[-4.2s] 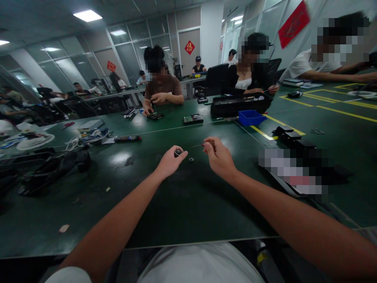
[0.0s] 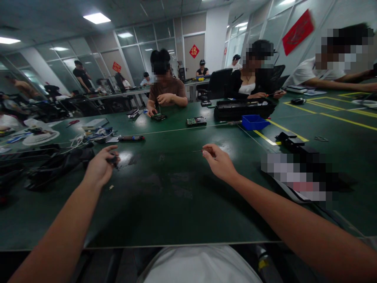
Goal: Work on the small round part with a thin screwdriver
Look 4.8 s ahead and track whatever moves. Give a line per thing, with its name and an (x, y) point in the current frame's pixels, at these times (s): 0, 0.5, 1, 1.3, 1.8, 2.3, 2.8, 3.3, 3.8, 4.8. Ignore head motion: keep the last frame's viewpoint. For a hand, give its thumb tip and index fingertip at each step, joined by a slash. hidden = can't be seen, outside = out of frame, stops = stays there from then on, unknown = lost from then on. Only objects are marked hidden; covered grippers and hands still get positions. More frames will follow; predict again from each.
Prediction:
black cylindrical part with silver rim: (113, 160) (184, 157) (181, 159) (181, 159) (182, 158) (183, 158) (185, 160) stops
left hand: (115, 157)/(117, 147) (184, 157)/(189, 150) (183, 163)/(186, 155) (184, 162)/(186, 153) (186, 161)/(187, 152) (187, 162)/(187, 153) (189, 164)/(190, 155) stops
right hand: (204, 151)/(201, 149) (202, 152)/(201, 151) (202, 154)/(201, 153) (204, 152)/(202, 149) (205, 152)/(203, 150) (205, 150)/(204, 152) (202, 153)/(201, 155) (205, 149)/(203, 156) (212, 143)/(208, 149) (205, 150)/(205, 152)

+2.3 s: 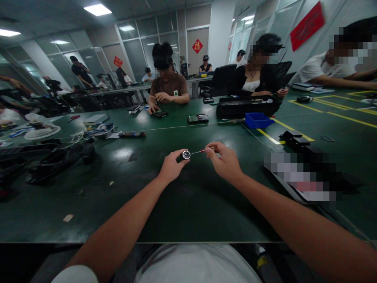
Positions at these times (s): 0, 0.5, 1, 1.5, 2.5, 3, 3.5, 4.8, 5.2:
right hand: (206, 148)/(205, 150) (203, 151)/(202, 153) (207, 147)/(204, 154) (214, 141)/(210, 147) (207, 148)/(206, 150) (209, 146)/(208, 146) (213, 141)/(212, 146) (210, 145)/(209, 148) (211, 145)/(209, 148)

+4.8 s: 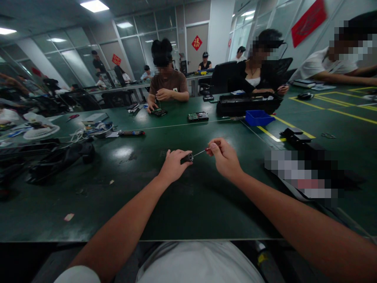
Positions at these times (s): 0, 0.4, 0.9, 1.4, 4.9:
black cylindrical part with silver rim: (188, 158) (187, 157) (176, 148) (186, 153) hidden
left hand: (191, 162)/(192, 152) (189, 161)/(191, 152) (182, 150)/(180, 145) (189, 156)/(188, 153) unknown
right hand: (211, 143)/(209, 146) (212, 143)/(209, 146) (209, 144)/(207, 143) (209, 145)/(207, 147) (204, 150)/(202, 153)

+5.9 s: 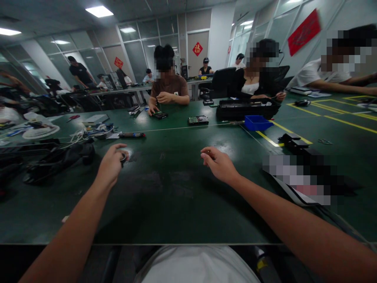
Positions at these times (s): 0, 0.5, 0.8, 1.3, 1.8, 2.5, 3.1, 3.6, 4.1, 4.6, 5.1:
black cylindrical part with silver rim: (123, 158) (184, 160) (185, 163) (185, 161) (185, 161) (185, 162) (186, 161) (185, 161) (185, 162) (185, 162) (181, 157)
thin red-handled screwdriver: (204, 161) (205, 161) (205, 157) stops
left hand: (125, 156)/(127, 147) (185, 165)/(187, 152) (187, 167)/(191, 158) (188, 166)/(191, 156) (188, 166)/(190, 155) (188, 166)/(191, 156) (189, 166)/(193, 156) (188, 165)/(191, 155) (188, 166)/(191, 156) (187, 167)/(190, 157) (183, 161)/(184, 150)
right hand: (203, 155)/(201, 153) (199, 157)/(203, 159) (207, 151)/(206, 153) (206, 152)/(204, 150) (204, 152)/(207, 157) (206, 152)/(204, 150) (211, 144)/(210, 149) (205, 152)/(204, 152) (211, 148)/(209, 148) (208, 151)/(206, 153) (208, 150)/(206, 152)

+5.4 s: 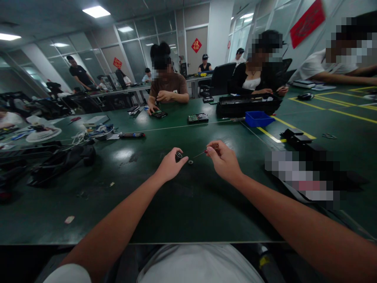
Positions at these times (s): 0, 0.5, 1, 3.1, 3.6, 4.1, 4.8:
black cylindrical part with silver rim: (178, 156) (172, 156) (165, 157) hidden hidden (51, 177) (162, 156)
left hand: (186, 158)/(182, 153) (191, 165)/(192, 161) (169, 151)/(172, 153) unknown

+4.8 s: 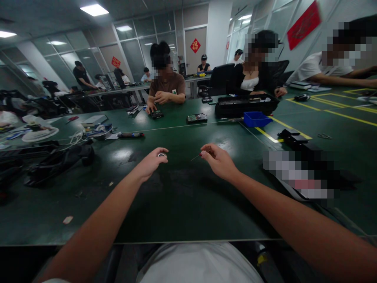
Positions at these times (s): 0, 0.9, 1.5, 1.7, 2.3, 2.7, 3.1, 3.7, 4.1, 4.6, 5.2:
black cylindrical part with silver rim: (161, 156) (183, 160) stops
left hand: (167, 160)/(169, 152) (187, 164)/(189, 156) stops
right hand: (202, 152)/(200, 152) (204, 150)/(202, 150) (205, 148)/(203, 150) (204, 149)/(202, 150) (200, 153)/(206, 158) (203, 149)/(200, 157) (204, 151)/(199, 152) (205, 147)/(203, 148) (209, 142)/(208, 148) (206, 146)/(204, 148) (204, 151)/(201, 154)

